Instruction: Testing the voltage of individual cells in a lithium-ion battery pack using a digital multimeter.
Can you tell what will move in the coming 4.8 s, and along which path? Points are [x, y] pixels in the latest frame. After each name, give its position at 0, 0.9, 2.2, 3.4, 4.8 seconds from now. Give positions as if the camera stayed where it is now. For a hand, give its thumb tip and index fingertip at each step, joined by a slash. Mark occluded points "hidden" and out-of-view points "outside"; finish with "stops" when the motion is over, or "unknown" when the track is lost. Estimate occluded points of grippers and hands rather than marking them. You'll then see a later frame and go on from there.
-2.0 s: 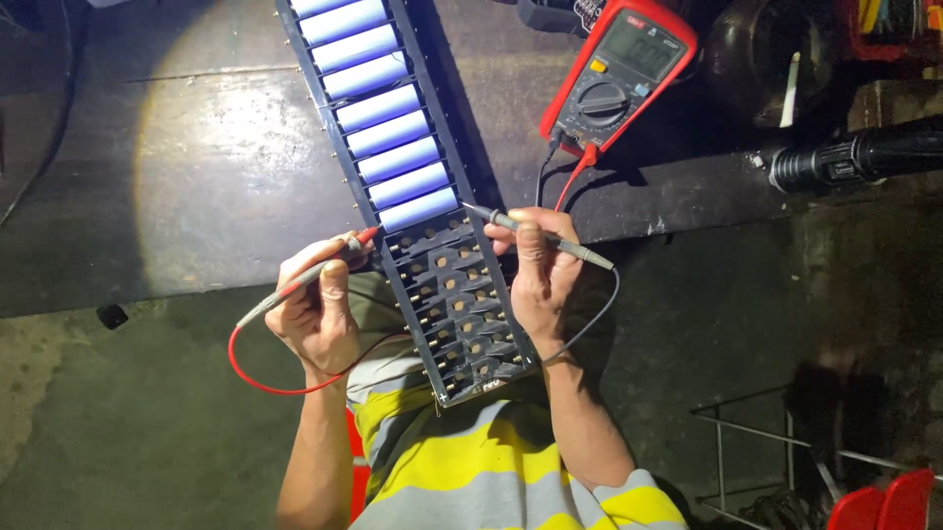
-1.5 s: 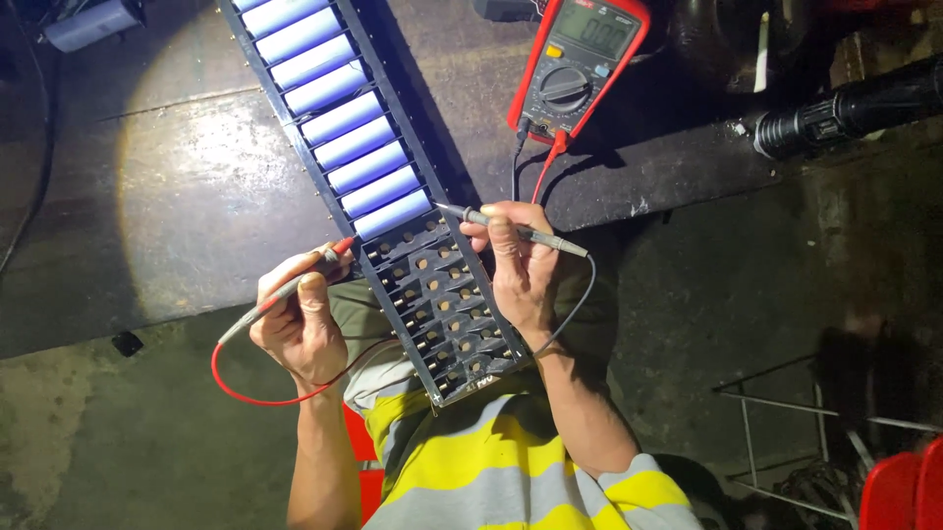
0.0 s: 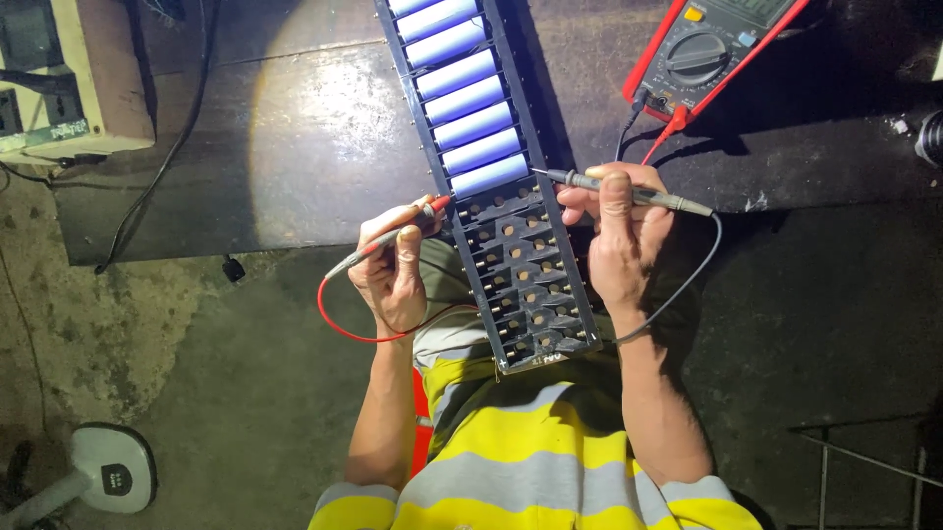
red-tipped multimeter probe: [389, 237] [377, 218] [375, 221] [644, 103] [648, 110]
black-tipped multimeter probe: [626, 190] [621, 193] [617, 184] [606, 197] [609, 201]
left hand: [407, 226]/[412, 211] [397, 208]/[407, 195] [400, 208]/[406, 200] [683, 72]/[681, 72] [689, 82]/[671, 83]
right hand: [614, 175]/[589, 175] [608, 178]/[588, 174] [601, 167]/[578, 169] [588, 182]/[570, 193] [587, 183]/[568, 202]

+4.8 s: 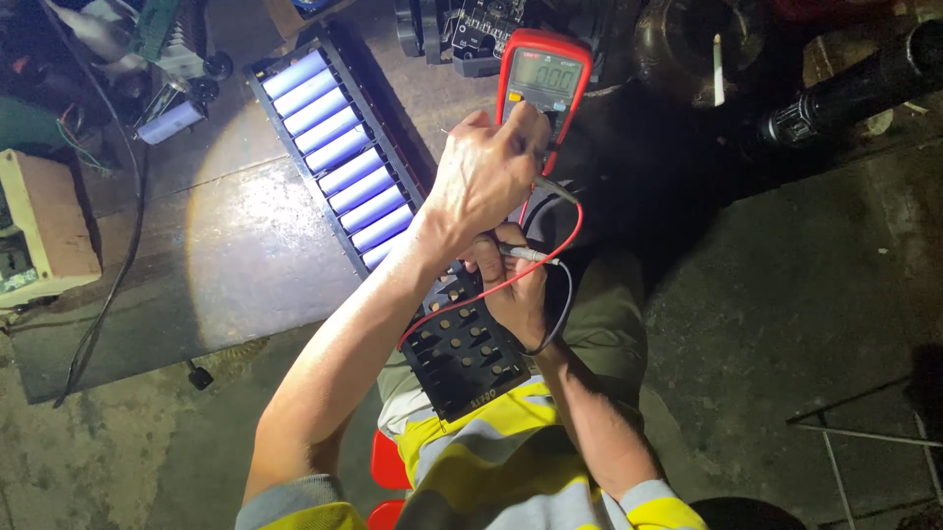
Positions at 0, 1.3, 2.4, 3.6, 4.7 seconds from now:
red-tipped multimeter probe: [519, 172] [514, 170] [291, 342] [309, 315] [305, 309]
black-tipped multimeter probe: [505, 250] [504, 250] [506, 248] [511, 239] [510, 223]
left hand: [543, 146]/[529, 149] [523, 136]/[535, 119] [303, 303]/[296, 296] [331, 292]/[334, 286] [329, 284]/[333, 284]
right hand: [482, 240]/[473, 258] [481, 243]/[481, 243] [492, 239]/[481, 232] [500, 230]/[486, 228] [501, 213]/[484, 219]

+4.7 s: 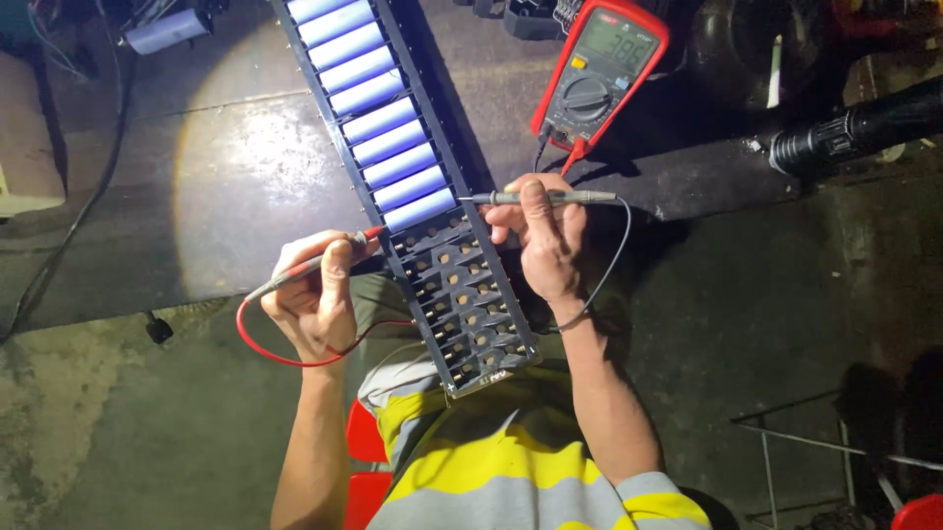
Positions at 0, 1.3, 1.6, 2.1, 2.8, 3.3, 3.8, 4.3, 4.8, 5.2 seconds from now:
red-tipped multimeter probe: [315, 262] [304, 241] [310, 242] [312, 244] [309, 240] [307, 239] [301, 226] stops
black-tipped multimeter probe: [541, 197] [539, 192] [538, 187] [535, 184] [534, 184] [531, 185] [530, 170] [521, 156] stops
left hand: [345, 237]/[348, 238] [326, 216]/[334, 215] [327, 221]/[332, 218] [330, 224]/[335, 221] [324, 214]/[330, 216] [324, 214]/[329, 217] [324, 201]/[326, 201] stops
right hand: [534, 184]/[512, 189] [537, 182]/[512, 178] [530, 177]/[506, 176] [526, 173]/[502, 175] [523, 171]/[502, 174] [522, 170]/[498, 175] [526, 155]/[502, 156] [514, 141]/[492, 144] stops

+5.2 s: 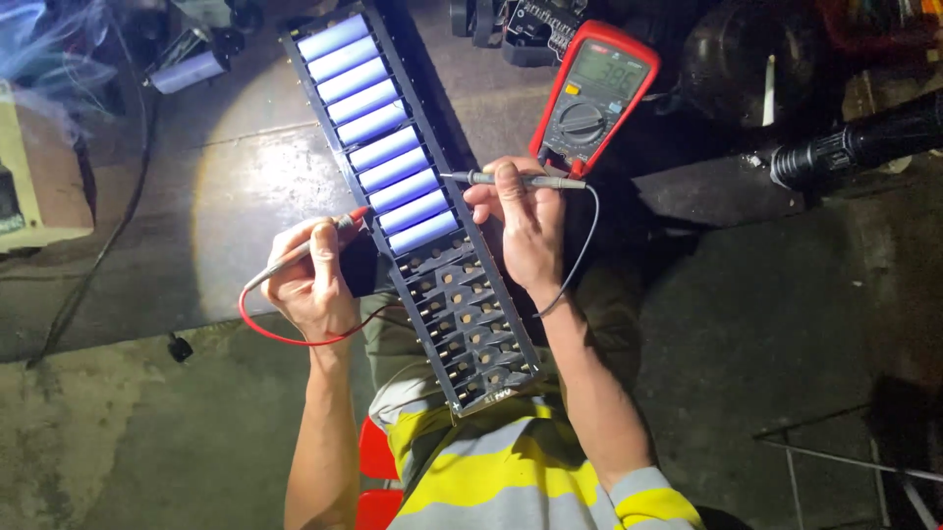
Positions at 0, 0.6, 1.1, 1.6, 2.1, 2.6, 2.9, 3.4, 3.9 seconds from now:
red-tipped multimeter probe: [306, 247] [308, 249] [307, 264] [276, 289] [279, 266] [283, 262] [288, 261] stops
black-tipped multimeter probe: [516, 180] [515, 181] [519, 193] [527, 222] [502, 180] [500, 177] [501, 178] stops
black battery holder with purple cells: [413, 209] [413, 209] [415, 214] [412, 246] stops
left hand: [327, 222]/[332, 224] [323, 221]/[332, 225] [303, 247]/[332, 250] [276, 271]/[299, 271] [292, 242]/[304, 243] [303, 237]/[315, 237] [310, 234]/[320, 234] stops
right hand: [502, 166]/[486, 171] [504, 166]/[485, 172] [520, 179]/[494, 182] [532, 212]/[507, 208] [506, 165]/[483, 167] [500, 160]/[479, 170] [500, 160]/[480, 171] [499, 160]/[480, 175] [501, 164]/[483, 178]

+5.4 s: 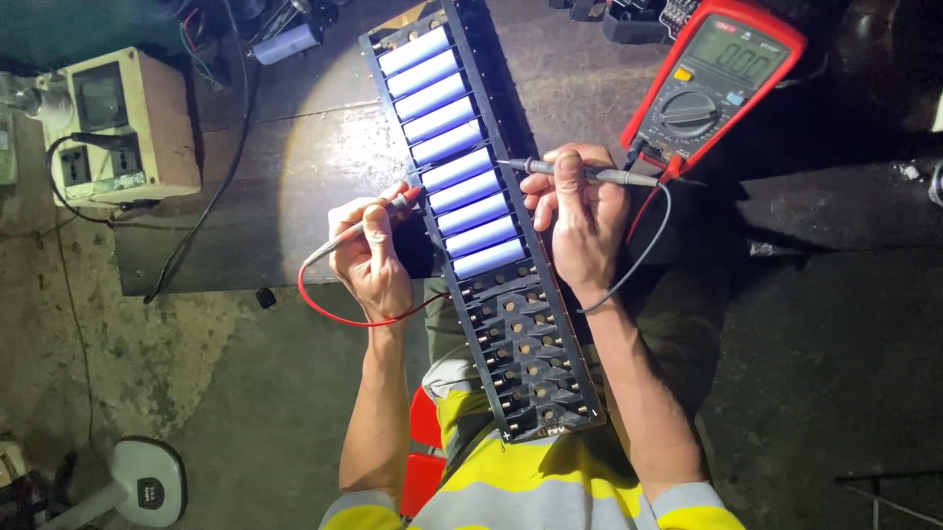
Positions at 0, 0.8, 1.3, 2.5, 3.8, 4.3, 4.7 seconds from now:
red-tipped multimeter probe: [362, 227] [366, 226] [370, 227] [352, 196] [350, 190] [349, 190] [327, 185]
black-tipped multimeter probe: [581, 172] [580, 172] [579, 174] [565, 134] [566, 130] [565, 131] [574, 123]
left hand: [379, 203]/[390, 204] [385, 199]/[399, 200] [385, 198]/[399, 199] [370, 170]/[384, 166] [366, 159]/[380, 160] [365, 161]/[381, 163] [332, 160]/[358, 158]
right hand: [571, 154]/[549, 162] [565, 156]/[548, 164] [564, 158]/[546, 166] [560, 116]/[540, 121] [553, 114]/[538, 124] [553, 115]/[538, 125] [570, 109]/[551, 108]

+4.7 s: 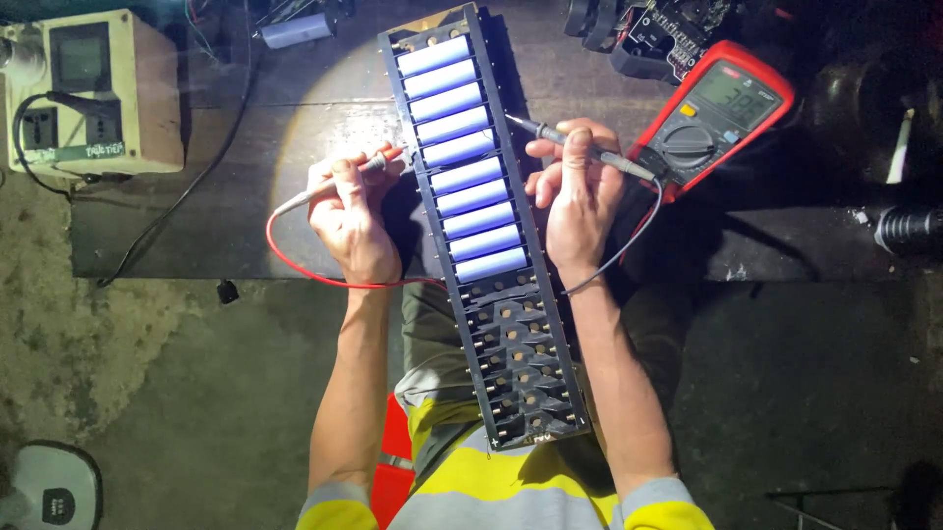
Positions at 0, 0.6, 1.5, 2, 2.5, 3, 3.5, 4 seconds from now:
red-tipped multimeter probe: [336, 181] [344, 161] [345, 162] [345, 161] [353, 158] [339, 157] [340, 147] [360, 145]
black-tipped multimeter probe: [584, 147] [567, 129] [569, 128] [568, 128] [566, 127] [572, 125] [561, 110] [565, 105]
left hand: [345, 157]/[369, 157] [359, 135]/[380, 136] [366, 134]/[384, 136] [364, 134]/[381, 138] [371, 126]/[391, 133] [334, 137]/[362, 136] [343, 128]/[363, 131] [357, 126]/[380, 130]
right hand: [582, 133]/[562, 131] [558, 112]/[539, 117] [560, 112]/[541, 117] [561, 112]/[541, 120] [556, 112]/[540, 119] [564, 111]/[546, 112] [556, 94]/[536, 96] [559, 89]/[539, 93]

